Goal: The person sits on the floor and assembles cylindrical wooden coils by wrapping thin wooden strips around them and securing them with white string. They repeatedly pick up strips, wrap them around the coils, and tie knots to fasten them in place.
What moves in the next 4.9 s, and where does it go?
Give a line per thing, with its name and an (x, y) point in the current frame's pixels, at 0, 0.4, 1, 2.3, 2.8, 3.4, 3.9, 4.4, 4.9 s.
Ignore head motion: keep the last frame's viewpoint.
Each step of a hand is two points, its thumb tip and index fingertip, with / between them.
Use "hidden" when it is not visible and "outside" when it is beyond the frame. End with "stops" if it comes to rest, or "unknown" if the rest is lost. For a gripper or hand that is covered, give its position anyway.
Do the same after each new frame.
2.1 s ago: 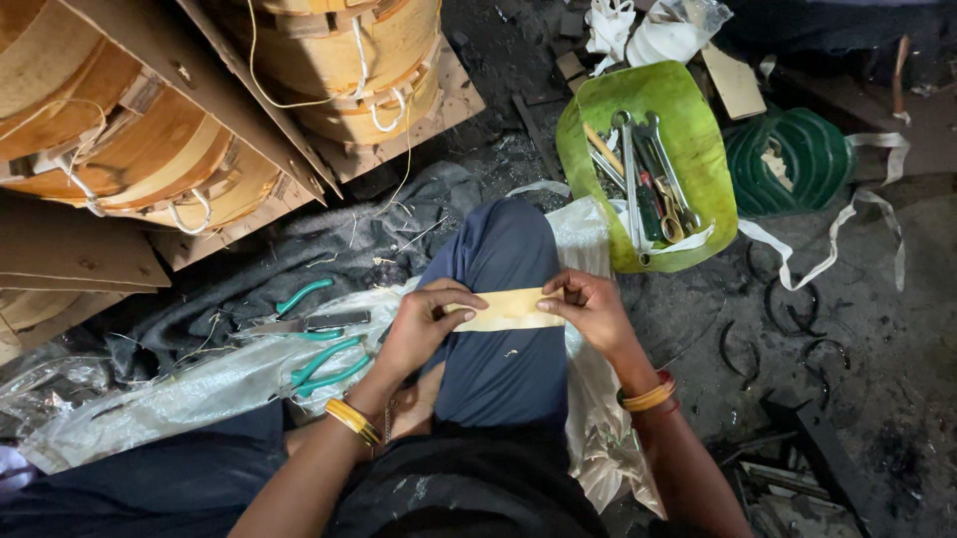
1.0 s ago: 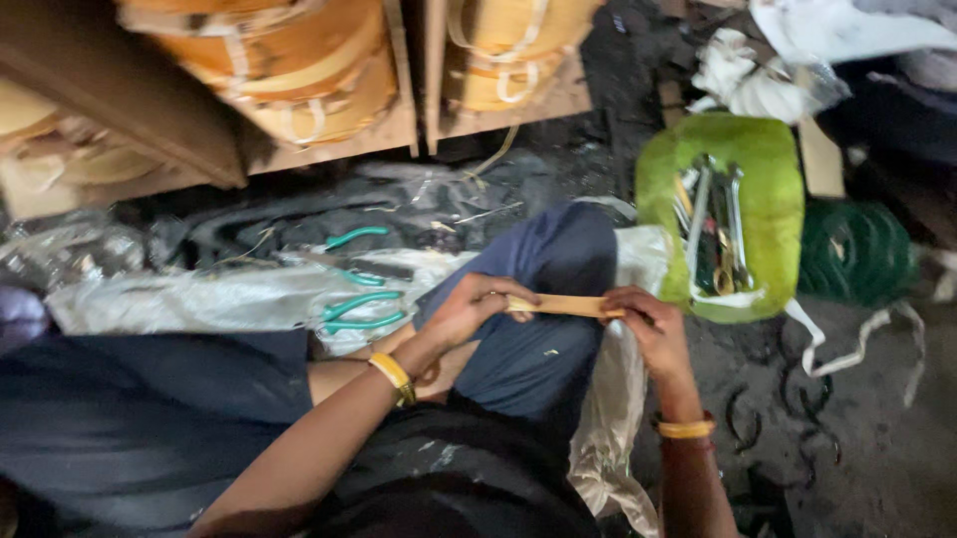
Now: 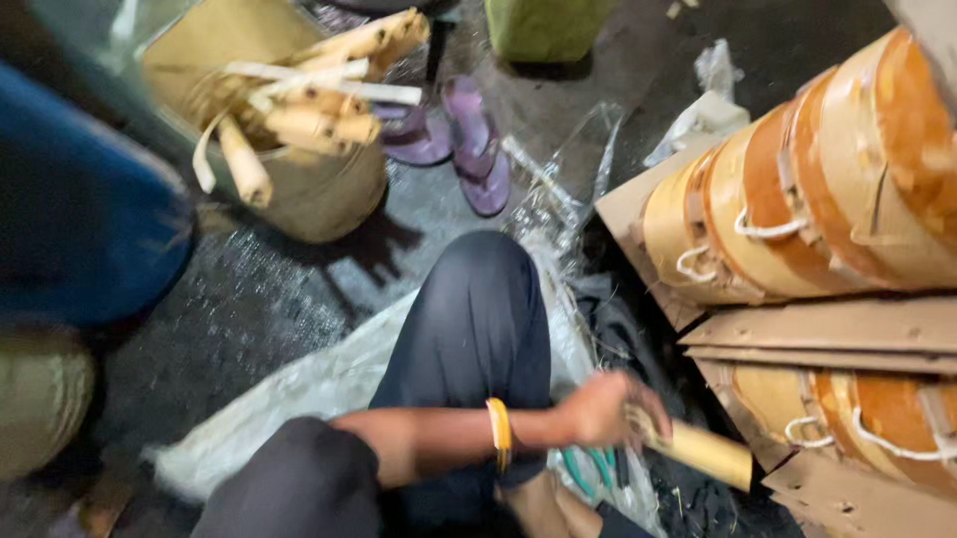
folded tan paper strip: (697, 447) (627, 273) (527, 153) (534, 169) (548, 225) (610, 365) (661, 444) (710, 432) (812, 422)
small white plastic tub: (718, 123) (718, 123) (718, 123) (605, 339) outside outside outside stops
left hand: (632, 436)/(659, 429) (598, 267)/(606, 267) (493, 180)/(501, 170) (494, 166)/(499, 162) (537, 203)/(540, 189) (631, 329)/(635, 330) (696, 413)/(706, 417) (746, 407)/(756, 376) (827, 366)/(855, 342)
right hand: (695, 477)/(734, 476) (666, 387)/(700, 379) (602, 62)/(667, 42) (593, 384)/(604, 359) outside outside (733, 479)/(743, 451) (748, 428)/(755, 413) (831, 396)/(834, 389)

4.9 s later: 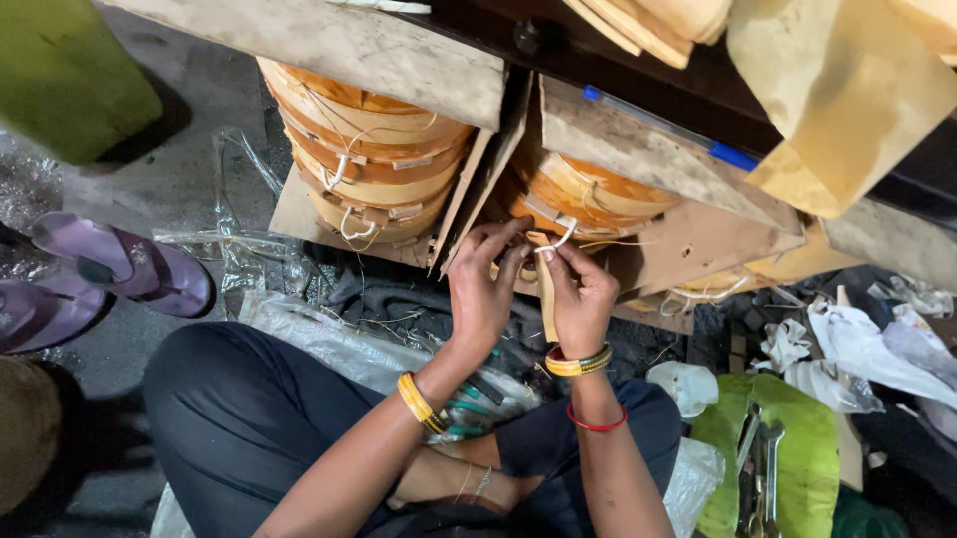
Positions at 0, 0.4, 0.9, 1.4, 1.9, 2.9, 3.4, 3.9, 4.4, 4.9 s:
folded tan paper strip: (547, 291) (538, 253) (540, 286) (539, 265) (533, 298) (544, 261) (548, 267) (552, 270) (545, 265) (541, 217)
left hand: (520, 251)/(521, 220) (519, 254)/(518, 239) (522, 272)/(528, 250) (523, 264)/(531, 238) (522, 263)/(530, 246) (528, 255)/(533, 231) (532, 259)/(541, 234) (518, 251)/(535, 232) (524, 258)/(533, 243) (542, 248)/(522, 236)
right hand: (550, 254)/(551, 245) (545, 258)/(547, 248) (543, 263)/(548, 256) (538, 272)/(546, 278) (553, 261)/(554, 262) (545, 272)/(552, 233) (536, 263)/(554, 247) (544, 284)/(566, 269) (547, 280)/(547, 295) (576, 261)/(577, 251)

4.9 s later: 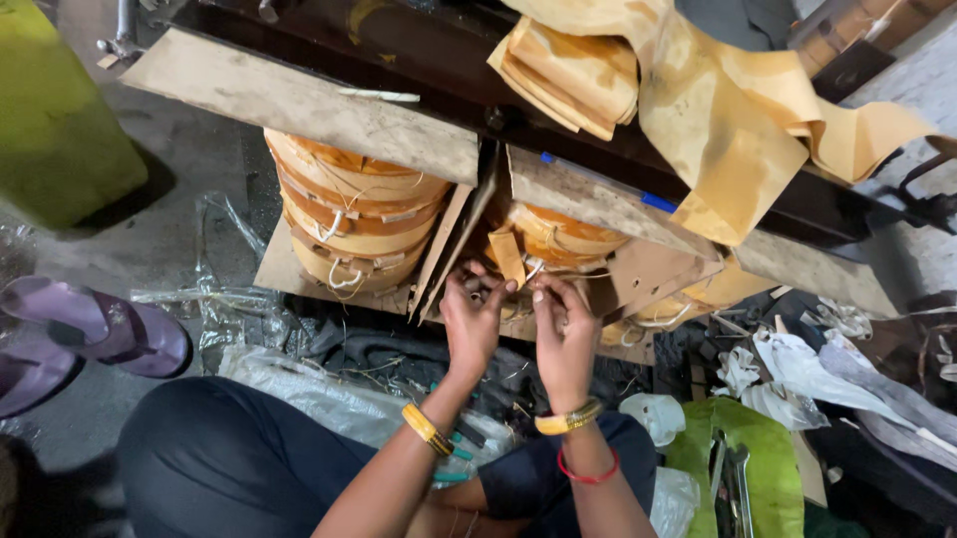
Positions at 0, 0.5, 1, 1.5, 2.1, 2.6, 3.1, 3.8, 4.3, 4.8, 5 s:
folded tan paper strip: (507, 257) (519, 292) (540, 308) (537, 313) (534, 288) (504, 258) (539, 316) (511, 291) hidden hidden hidden
left hand: (510, 284)/(492, 274) (513, 285)/(515, 271) (510, 284)/(515, 274) (512, 290)/(514, 277) (512, 294)/(517, 278) (510, 278)/(492, 279) (519, 283)/(516, 274) (508, 281)/(509, 277) (516, 296)/(512, 287) (509, 292)/(501, 288) (513, 289)/(513, 300)
right hand: (540, 292)/(540, 284) (534, 297)/(535, 274) (522, 305)/(537, 273) (521, 319)/(540, 297) (535, 280)/(537, 296) (541, 287)/(534, 279) (540, 326)/(547, 298) (529, 311)/(522, 293) (536, 308)/(534, 300) (535, 299)/(510, 277) (545, 309)/(519, 281)

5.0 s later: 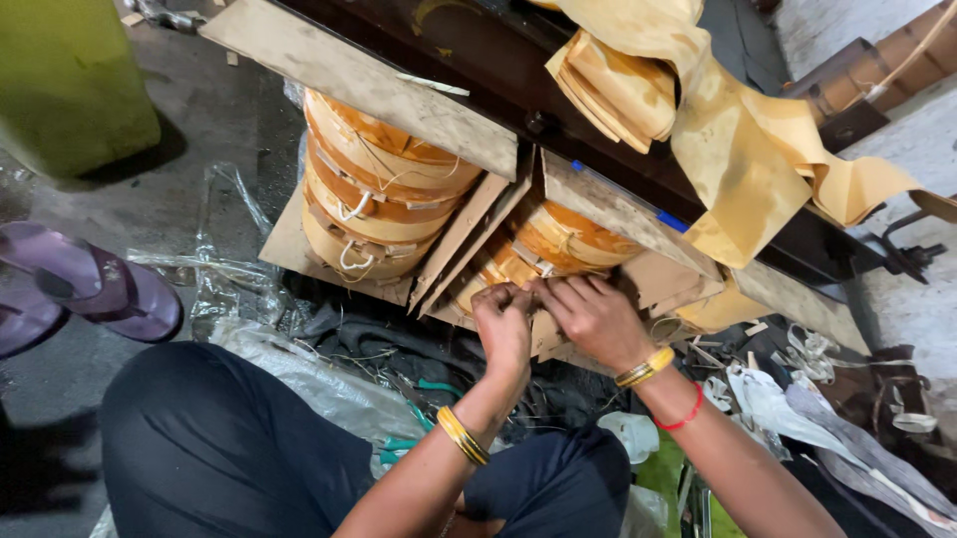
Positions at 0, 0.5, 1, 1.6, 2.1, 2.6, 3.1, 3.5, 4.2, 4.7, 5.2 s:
folded tan paper strip: hidden (525, 285) (532, 291) (541, 297) (539, 295) (535, 291) (542, 298) (539, 291) hidden hidden (527, 284)
left hand: (526, 286)/(525, 297) (521, 292)/(518, 282) (546, 293)/(543, 284) (540, 301)/(540, 301) (539, 302)/(540, 300) (534, 301)/(535, 305) (540, 309)/(542, 316) (513, 293)/(529, 296) (536, 288)/(533, 289) (529, 284)/(520, 278) (527, 282)/(530, 281)
right hand: (559, 306)/(538, 276) (555, 291)/(549, 284) (550, 286)/(550, 282) (638, 425)/(650, 425) (625, 419)/(624, 427) (632, 422)/(633, 424) (579, 345)/(582, 330) (549, 300)/(542, 291) (520, 284)/(514, 275) (536, 295)/(516, 275) (548, 284)/(526, 261)

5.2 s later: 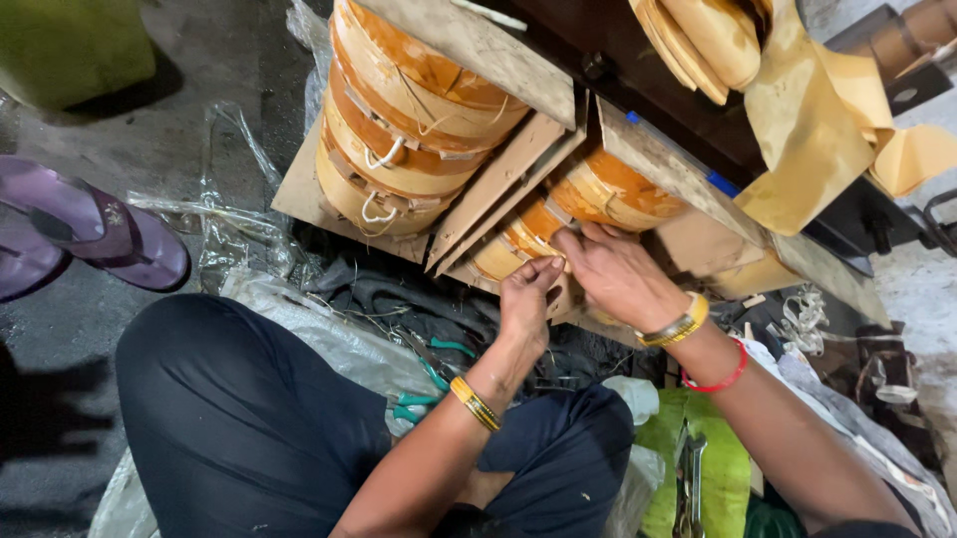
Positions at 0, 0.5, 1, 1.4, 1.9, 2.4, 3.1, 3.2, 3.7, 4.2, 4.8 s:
torn tan paper piece: hidden hidden hidden hidden hidden hidden hidden hidden hidden (830, 321) (770, 322)
long tan paper ribbon: (808, 117) (808, 117) (808, 117) (808, 117) (808, 117) (808, 117) (808, 117) (797, 100) (779, 132) (786, 63) (750, 48)
left hand: (559, 263)/(561, 263) (551, 275)/(553, 262) (555, 265)/(558, 266) (546, 262)/(553, 264) (566, 277)/(568, 255) (554, 271)/(563, 259) (560, 278)/(557, 266) (557, 272)/(557, 263) (712, 264)/(792, 266) (867, 241)/(853, 233) (938, 155)/(919, 132)
right hand: (588, 267)/(569, 242) (575, 274)/(567, 257) (595, 262)/(588, 232) (580, 274)/(572, 255) (589, 284)/(585, 259) (575, 290)/(593, 273) (780, 240)/(866, 240) (792, 234)/(858, 228) (847, 296)/(868, 281) (848, 352)/(850, 333) (818, 369)/(800, 355)

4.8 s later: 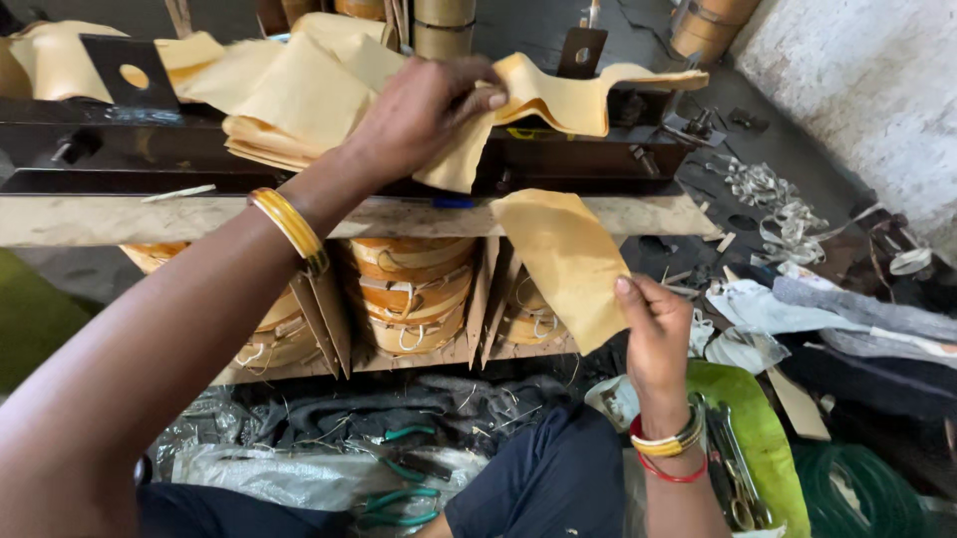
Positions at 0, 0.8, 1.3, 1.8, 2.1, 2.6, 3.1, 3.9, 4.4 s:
torn tan paper piece: (568, 263) (561, 448) (590, 470) (591, 462) (589, 469) (587, 467) (584, 474) (591, 469) (581, 490)
long tan paper ribbon: (389, 82) (364, 202) hidden hidden hidden hidden hidden hidden hidden
left hand: (504, 92)/(496, 79) (544, 419)/(545, 395) (558, 451)/(554, 429) (560, 440)/(567, 430) (536, 452)/(563, 448) (559, 462)/(558, 422) (540, 457)/(542, 453) (540, 465)/(559, 459) (572, 489)/(577, 483)
right hand: (625, 281)/(612, 276) (602, 445)/(598, 441) (628, 479)/(622, 461) (638, 479)/(628, 472) (648, 481)/(629, 473) (628, 480)/(635, 452) (635, 483)/(630, 476) (651, 478)/(637, 475) (598, 424)/(609, 398)

